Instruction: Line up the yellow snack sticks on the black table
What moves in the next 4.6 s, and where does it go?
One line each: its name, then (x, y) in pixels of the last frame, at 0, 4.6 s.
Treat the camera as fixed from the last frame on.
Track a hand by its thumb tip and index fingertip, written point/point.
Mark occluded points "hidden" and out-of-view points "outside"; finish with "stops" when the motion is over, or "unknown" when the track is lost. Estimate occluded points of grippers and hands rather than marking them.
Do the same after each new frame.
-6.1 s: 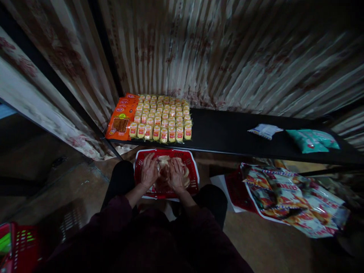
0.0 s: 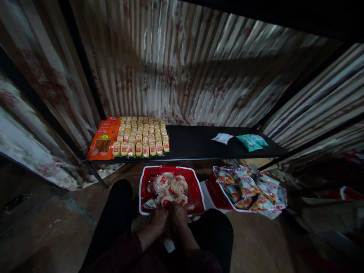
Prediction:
left hand: (162, 219)/(169, 214) (162, 185)/(159, 178)
right hand: (173, 207)/(171, 208) (178, 197)/(175, 196)

